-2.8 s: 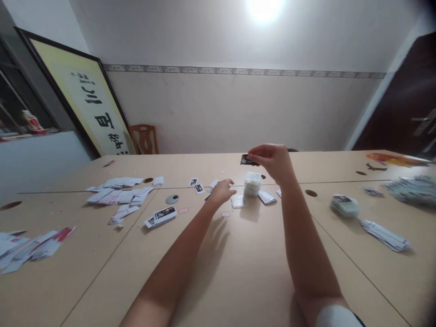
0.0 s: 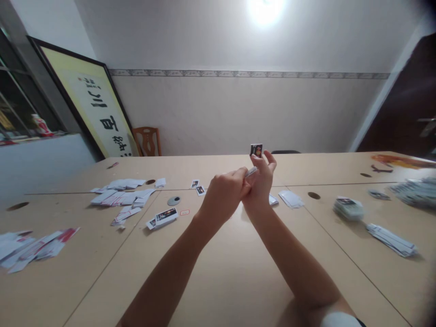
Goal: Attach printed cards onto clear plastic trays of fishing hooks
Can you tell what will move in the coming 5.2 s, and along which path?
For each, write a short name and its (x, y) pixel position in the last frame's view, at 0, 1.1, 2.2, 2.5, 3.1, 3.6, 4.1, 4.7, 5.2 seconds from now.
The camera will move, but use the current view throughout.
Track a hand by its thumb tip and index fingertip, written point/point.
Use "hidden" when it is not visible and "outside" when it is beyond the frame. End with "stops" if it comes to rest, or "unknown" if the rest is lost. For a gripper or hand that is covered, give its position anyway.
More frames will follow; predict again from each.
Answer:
black printed label card: (256, 150) (240, 147) (235, 148) (234, 150) (229, 153) (224, 159) (226, 159) stops
clear plastic fishing hook tray: (251, 175) (236, 170) (234, 171) (235, 171) (233, 172) (230, 177) (233, 175) stops
left hand: (244, 180)/(246, 178) (220, 156)/(221, 155) (209, 149)/(212, 151) (213, 151)/(213, 152) (202, 158)/(212, 140) (213, 170)/(230, 167) (219, 171)/(238, 163) (220, 172)/(240, 166) (224, 172)/(239, 165)
right hand: (254, 156)/(265, 151) (252, 150)/(256, 152) (246, 155)/(251, 150) (245, 155)/(249, 151) (243, 154)/(245, 155) (237, 157)/(238, 163) (240, 156)/(243, 160) stops

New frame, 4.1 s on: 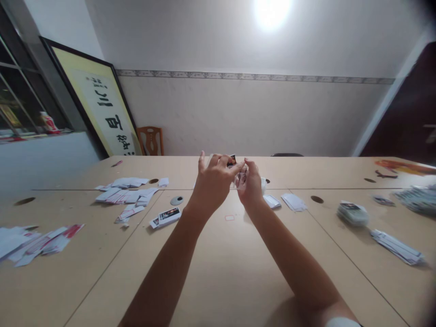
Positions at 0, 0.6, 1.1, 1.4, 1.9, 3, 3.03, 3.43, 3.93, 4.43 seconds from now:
left hand: (224, 172)/(244, 165) (226, 173)/(246, 167) (230, 173)/(244, 167) (231, 175)/(246, 170) (233, 170)/(243, 163) (236, 173)/(248, 166) (236, 173)/(248, 165) (234, 174)/(249, 169) (236, 176)/(247, 174) (236, 175)/(245, 174)

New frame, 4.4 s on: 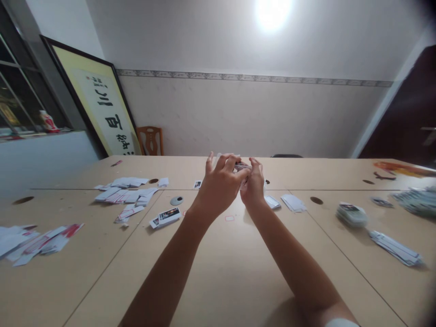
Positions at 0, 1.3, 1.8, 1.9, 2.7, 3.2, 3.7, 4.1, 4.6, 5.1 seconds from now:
black printed label card: (238, 159) hidden (237, 150) (237, 150) (247, 153) (248, 157) (252, 166) (253, 165) (252, 165) (250, 162)
clear plastic fishing hook tray: (243, 170) (245, 173) (247, 174) (247, 174) (248, 171) (248, 170) (250, 174) (251, 174) (250, 174) (248, 179)
left hand: (237, 175)/(246, 175) (254, 179)/(255, 166) (256, 186)/(259, 170) (257, 186)/(258, 170) (256, 182)/(254, 165) (250, 176)/(260, 165) (244, 175)/(256, 171) (246, 177)/(258, 171) (246, 176)/(257, 172) (249, 177)/(254, 175)

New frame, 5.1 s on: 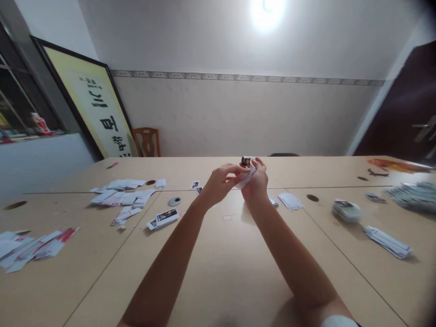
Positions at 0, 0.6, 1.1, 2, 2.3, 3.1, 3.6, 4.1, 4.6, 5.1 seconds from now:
black printed label card: (246, 162) (245, 157) (253, 162) (255, 169) stops
clear plastic fishing hook tray: (245, 178) (234, 175) (237, 174) (245, 175) stops
left hand: (245, 176)/(250, 175) (243, 175)/(234, 163) (240, 170)/(241, 166) (244, 166)/(242, 161) (245, 167)/(243, 162) (246, 164)/(244, 163) (245, 165)/(245, 163) (245, 164)/(246, 163) (247, 163)/(244, 165) (248, 162)/(242, 164)
right hand: (251, 160)/(256, 159) (249, 159)/(257, 154) (249, 158)/(251, 158) (250, 166)/(250, 168) stops

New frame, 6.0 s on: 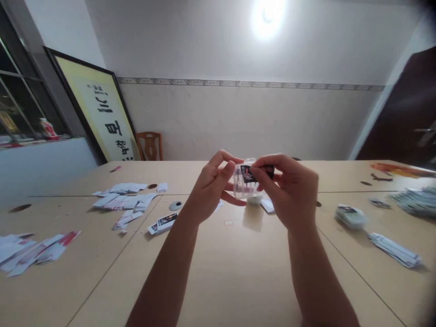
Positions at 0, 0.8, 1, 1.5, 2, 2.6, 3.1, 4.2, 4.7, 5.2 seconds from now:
left hand: (241, 163)/(242, 167) (250, 171)/(242, 168) (247, 170)/(241, 169) (247, 169)/(242, 168) (247, 169)/(240, 169) (248, 168)/(238, 171) (255, 177)/(240, 170) (252, 173)/(239, 170) (252, 170)/(240, 170) (251, 170)/(237, 171)

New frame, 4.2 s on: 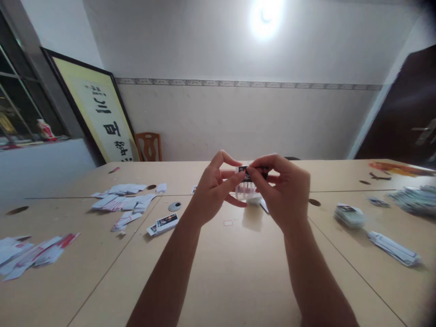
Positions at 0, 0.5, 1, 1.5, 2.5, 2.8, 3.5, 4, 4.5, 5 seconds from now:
black printed label card: (253, 174) (253, 173) (250, 172) (247, 170) (248, 169) (248, 169) (246, 169) (246, 169) (244, 169) (241, 166)
clear plastic fishing hook tray: (247, 183) (247, 183) (244, 180) (243, 178) (247, 179) (247, 179) (245, 179) (245, 179) (243, 178) (242, 176)
left hand: (250, 174)/(238, 170) (250, 171)/(238, 171) (249, 170)/(235, 171) (245, 166)/(232, 169) (239, 167)/(229, 168) (239, 166)/(228, 169) (238, 167)/(229, 169) (236, 166)/(226, 167) (234, 164)/(225, 165) (245, 171)/(224, 164)
right hand: (253, 171)/(251, 173) (252, 171)/(251, 173) (249, 167)/(250, 168) (246, 168)/(255, 163) (259, 163)/(263, 173) (258, 164)/(262, 172) (256, 163)/(261, 173) (256, 163)/(265, 164) (258, 157)/(262, 165) (240, 167)/(255, 162)

